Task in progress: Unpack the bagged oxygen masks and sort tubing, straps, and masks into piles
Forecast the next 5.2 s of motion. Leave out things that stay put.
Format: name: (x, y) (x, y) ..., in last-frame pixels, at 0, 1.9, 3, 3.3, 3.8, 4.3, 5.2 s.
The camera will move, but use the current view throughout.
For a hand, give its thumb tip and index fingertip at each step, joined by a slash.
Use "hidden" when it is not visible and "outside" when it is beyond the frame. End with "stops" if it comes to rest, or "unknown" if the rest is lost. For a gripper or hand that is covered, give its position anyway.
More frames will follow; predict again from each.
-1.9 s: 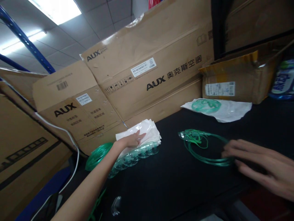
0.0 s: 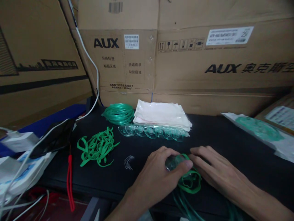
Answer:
coiled green oxygen tubing: (204, 206) (271, 182) (258, 159) (254, 159) (277, 169) (245, 117) (120, 109)
clear green oxygen mask: (178, 164) (172, 171) stops
green elastic strap: (189, 180) (179, 179) stops
left hand: (190, 164)/(186, 162) (183, 146)/(179, 134) (208, 136)/(199, 144) (207, 140)/(194, 151) (221, 151)/(211, 156) (199, 118)/(190, 125) (113, 106)/(106, 109)
right hand: (199, 163)/(188, 162) (228, 146)/(221, 141) (246, 172)/(237, 168) (248, 175)/(238, 167) (259, 178)/(249, 170) (260, 142)/(236, 126) (225, 139)/(209, 134)

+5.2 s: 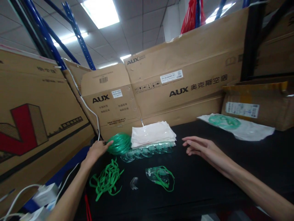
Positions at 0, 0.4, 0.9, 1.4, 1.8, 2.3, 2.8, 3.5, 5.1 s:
clear green oxygen mask: (156, 174) (156, 174) (160, 164) (163, 150) (164, 149) (167, 149) (176, 146) (168, 156) (187, 126)
green elastic strap: (165, 179) (165, 179) (168, 184) (168, 169) (164, 170) (168, 168) (165, 167) (167, 174) (103, 162)
small metal nose clip: (149, 173) (149, 173) (154, 162) hidden hidden hidden (170, 138) (165, 153) hidden
left hand: (114, 140)/(109, 144) (151, 171)/(150, 160) (154, 160)/(160, 156) (160, 160)/(162, 160) (155, 160)/(158, 162) (161, 163)/(163, 156) (150, 156)/(153, 157) (158, 158)/(160, 160) (104, 151)/(103, 150)
right hand: (187, 141)/(182, 140) (162, 164)/(163, 168) (156, 166)/(155, 168) (161, 150)/(162, 151) (161, 156)/(163, 153) (163, 155)/(165, 151) (170, 148)/(172, 146) (163, 164)/(162, 154) (186, 129)/(187, 124)

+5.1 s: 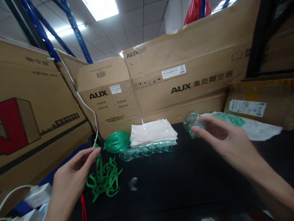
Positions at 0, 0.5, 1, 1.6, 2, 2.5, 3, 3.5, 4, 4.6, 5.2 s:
clear green oxygen mask: (194, 125) (180, 140) (173, 154) (162, 161) (160, 159) (161, 156) (164, 158) (165, 155) (164, 156) (163, 157) (167, 163)
green elastic strap: (99, 165) (105, 174) (105, 170) stops
small metal nose clip: hidden hidden (168, 153) (155, 160) (153, 158) (154, 157) (158, 156) (159, 150) (158, 150) (158, 150) (159, 159)
left hand: (102, 151)/(100, 149) (106, 161)/(106, 160) (130, 161)/(127, 151) (153, 153)/(156, 168) (151, 153)/(156, 159) (154, 155)/(157, 156) (157, 157)/(159, 155) (158, 154)/(156, 155) (159, 156)/(161, 155) (158, 156)/(161, 159) (162, 164)/(163, 154)
right hand: (193, 128)/(193, 122) (179, 145)/(176, 135) (172, 161)/(169, 147) (164, 171)/(163, 162) (163, 165)/(159, 158) (159, 157)/(158, 154) (160, 157)/(156, 155) (161, 150)/(156, 147) (161, 151)/(156, 147) (160, 154)/(152, 153) (160, 153)/(155, 160)

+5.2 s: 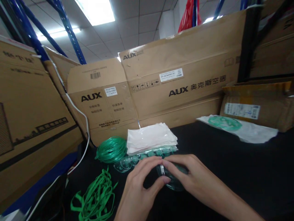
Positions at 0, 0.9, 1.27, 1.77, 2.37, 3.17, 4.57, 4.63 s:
clear green oxygen mask: (172, 175) (168, 170) (170, 164) (170, 164) (170, 164) (165, 170) (172, 149) (171, 150)
small metal nose clip: (162, 169) (156, 171) (139, 191) (132, 199) (132, 199) hidden hidden hidden
left hand: (165, 176)/(166, 163) (157, 176)/(158, 163) (140, 191)/(139, 188) (136, 209)/(139, 190) (130, 200)/(139, 189) (157, 166)/(160, 182) (160, 152)/(166, 147) (160, 152)/(166, 148)
right hand: (163, 162)/(158, 171) (163, 169)/(161, 166) (165, 165)/(165, 160) (165, 165)/(165, 159) (165, 166)/(165, 159) (169, 178)/(159, 162) (178, 144)/(172, 144) (178, 145)/(172, 145)

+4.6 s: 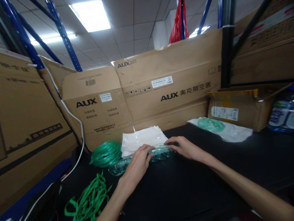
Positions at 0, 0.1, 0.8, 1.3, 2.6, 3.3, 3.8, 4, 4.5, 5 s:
white and clear packaging bag: (221, 130) (221, 130) (221, 129) (209, 129) (172, 129) (171, 137) (143, 133) (145, 138) (150, 139) (151, 136)
coiled green oxygen tubing: (211, 125) (211, 125) (207, 125) hidden (168, 124) (174, 136) (220, 128) (220, 133) (216, 146) (190, 178)
clear oxygen mask with green strap: hidden hidden hidden hidden (163, 120) (171, 132) (207, 124) (206, 130) (200, 139) (177, 172)
left hand: (152, 154)/(157, 149) (152, 154)/(157, 150) (165, 165)/(168, 158) (196, 148)/(192, 143) (162, 124)/(164, 124) (151, 129)/(157, 131) (130, 132)/(134, 133) (130, 139)/(133, 138) (136, 145)/(139, 147) (141, 149)/(142, 141)
right hand: (169, 146)/(164, 146) (168, 147)/(164, 147) (198, 129)/(199, 125) (207, 121)/(206, 121) (196, 142)/(193, 137) (184, 141)/(186, 141) (238, 135)/(233, 133) (237, 139)/(234, 137) (238, 153)/(230, 151) (204, 172)/(205, 182)

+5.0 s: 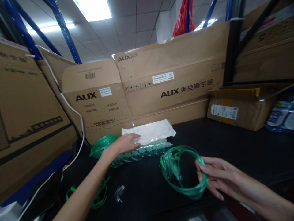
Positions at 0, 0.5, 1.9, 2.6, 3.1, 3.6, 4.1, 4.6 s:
white and clear packaging bag: (149, 132) (147, 132) (141, 137) stops
coiled green oxygen tubing: (185, 172) (169, 176) (171, 180) (168, 179) (171, 176) (174, 173) (178, 178) (178, 180)
clear oxygen mask with green strap: (172, 166) (156, 170) (155, 171) (155, 168) (161, 181) (162, 188) (161, 192) (161, 191)
left hand: (139, 144)/(140, 137) (136, 136)/(131, 133) (136, 137)/(134, 135) (158, 176)/(154, 158) (151, 161)/(154, 161) (163, 186)/(167, 180) (164, 185)/(169, 184) (161, 186)/(166, 186)
right hand: (197, 167)/(198, 175) (178, 167)/(174, 165) (149, 138)/(146, 132) (165, 180)/(165, 179) (168, 183)/(169, 187) (174, 181)/(172, 185) (180, 182)/(171, 186) (177, 182)/(172, 184)

